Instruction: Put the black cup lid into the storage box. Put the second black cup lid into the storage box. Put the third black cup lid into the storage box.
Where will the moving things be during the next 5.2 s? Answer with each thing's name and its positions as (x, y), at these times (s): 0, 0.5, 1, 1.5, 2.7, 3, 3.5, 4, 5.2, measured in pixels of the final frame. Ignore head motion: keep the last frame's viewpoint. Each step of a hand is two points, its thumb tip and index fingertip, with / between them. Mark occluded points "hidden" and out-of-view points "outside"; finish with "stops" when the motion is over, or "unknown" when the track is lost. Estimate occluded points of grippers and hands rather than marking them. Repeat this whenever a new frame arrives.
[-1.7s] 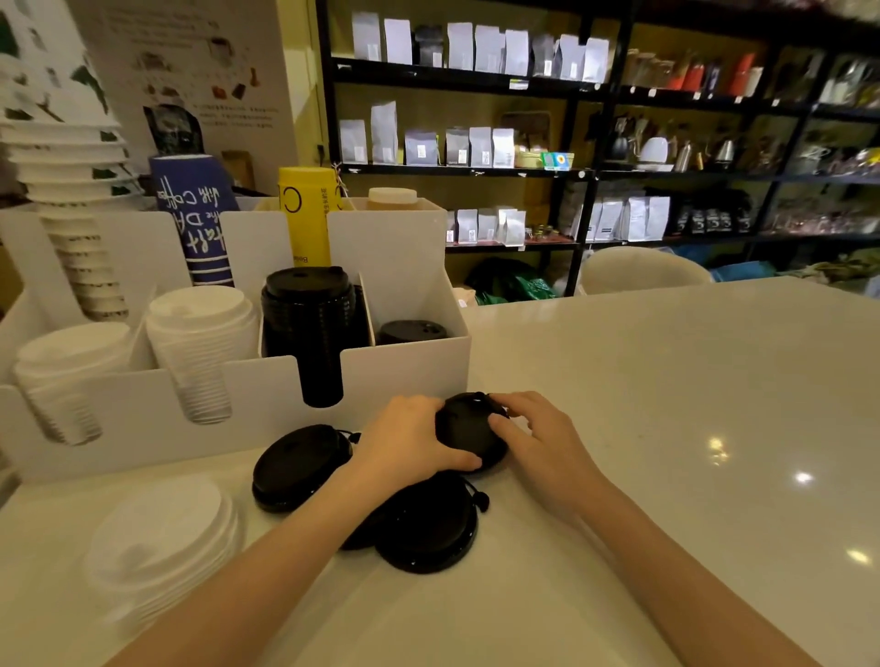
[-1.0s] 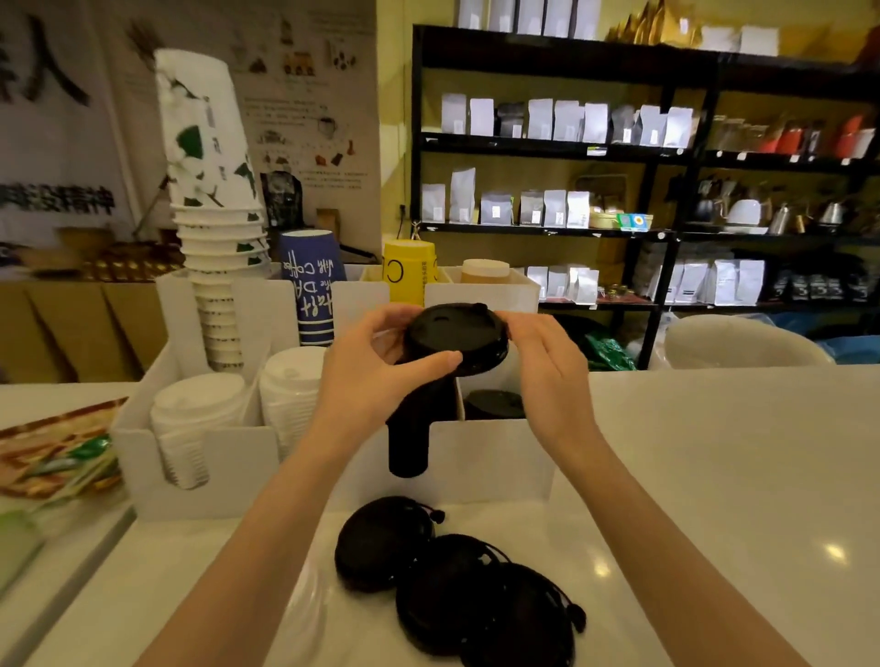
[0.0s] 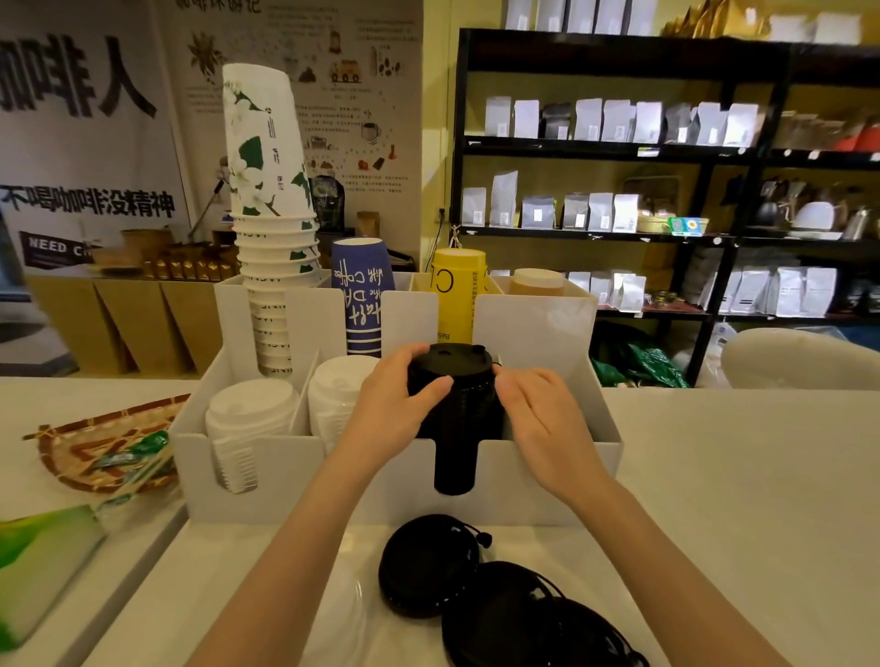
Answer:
black cup lid: (429, 564) (429, 564) (427, 568) (432, 517) (456, 353) (454, 358) (459, 359) (458, 366) (458, 366)
black cup lid: (498, 616) (498, 616) (498, 616) (498, 616) (498, 616) (498, 616) (498, 616) (498, 616) (498, 479)
left hand: (448, 374)/(434, 340) (450, 373)/(450, 348) (447, 593)/(430, 507) (454, 546)/(438, 472) (469, 369)/(436, 318) (474, 379)/(441, 328) (475, 381)/(441, 342) (473, 387)/(432, 335) (522, 543)/(507, 413)
right hand: (500, 373)/(480, 370) (479, 472)/(470, 427) (471, 548)/(461, 558) (481, 496)/(457, 473) (513, 351)/(479, 359) (513, 356)/(484, 364) (500, 372)/(488, 347) (542, 558)/(528, 498) (552, 485)/(523, 454)

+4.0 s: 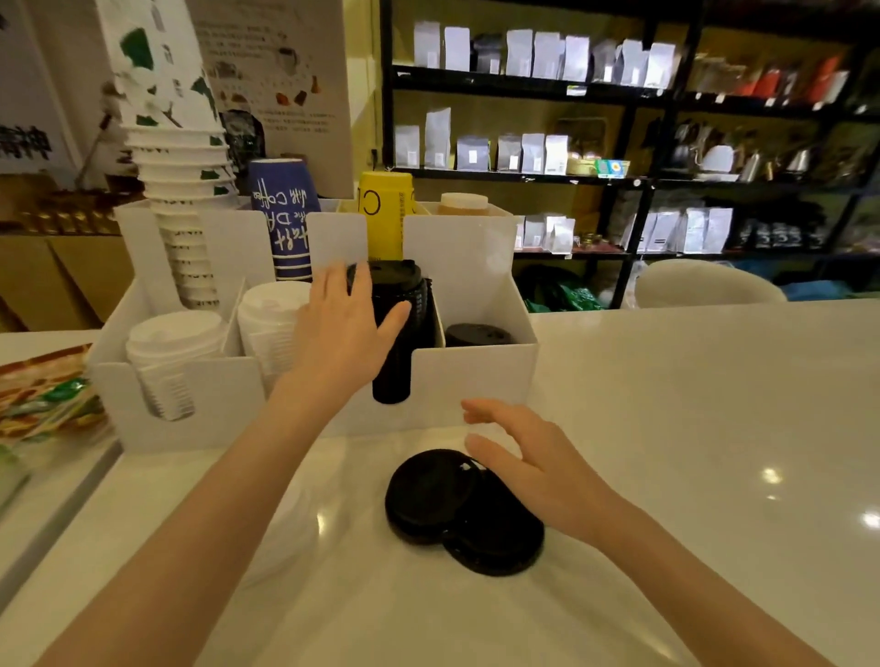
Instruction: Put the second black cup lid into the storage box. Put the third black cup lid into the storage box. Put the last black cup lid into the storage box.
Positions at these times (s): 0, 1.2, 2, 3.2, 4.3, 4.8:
black cup lid: (433, 494) (428, 373) (383, 255) (388, 264) (386, 273) (386, 273)
black cup lid: (495, 531) (495, 531) (495, 531) (495, 531) (495, 531) (501, 502)
left hand: (403, 298)/(361, 252) (447, 415)/(433, 314) (394, 284)/(368, 231) (402, 293)/(376, 258) (533, 496)/(493, 380) (530, 573)/(493, 443)
right hand: (466, 430)/(455, 388) (473, 370)/(449, 349) (445, 238)/(406, 232) (433, 264)/(408, 258) (553, 466)/(524, 478) (550, 469)/(541, 496)

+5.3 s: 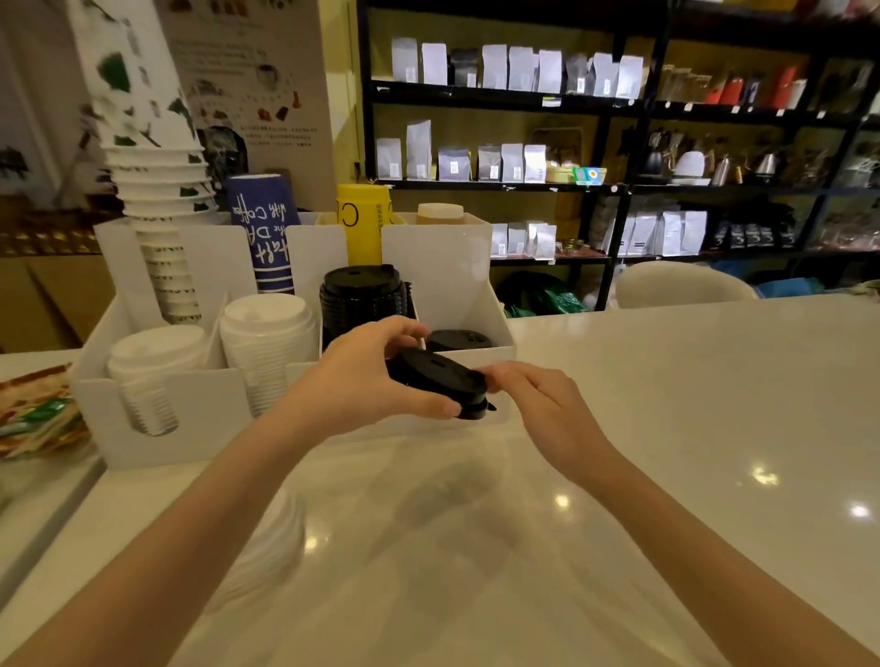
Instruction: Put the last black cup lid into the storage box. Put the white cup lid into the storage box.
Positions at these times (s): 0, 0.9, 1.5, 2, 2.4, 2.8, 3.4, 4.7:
black cup lid: (439, 380) (363, 269) stops
small stack of white cup lids: (265, 543) (265, 543) (265, 543) (265, 543) (265, 543) (265, 543) (226, 513) (154, 329)
left hand: (460, 407)/(441, 325) (383, 280)/(339, 231) (385, 289)/(349, 261) (376, 288)/(344, 247) (262, 365)/(235, 315) (257, 574)/(182, 460) (237, 563)/(184, 463) (166, 348)/(110, 311)
right hand: (498, 361)/(464, 375) (413, 247)/(388, 244) (410, 259)/(385, 255) (386, 279)/(388, 246) (300, 347)/(293, 282) (249, 466)/(239, 436) (252, 479)/(232, 478) (168, 301)/(165, 308)

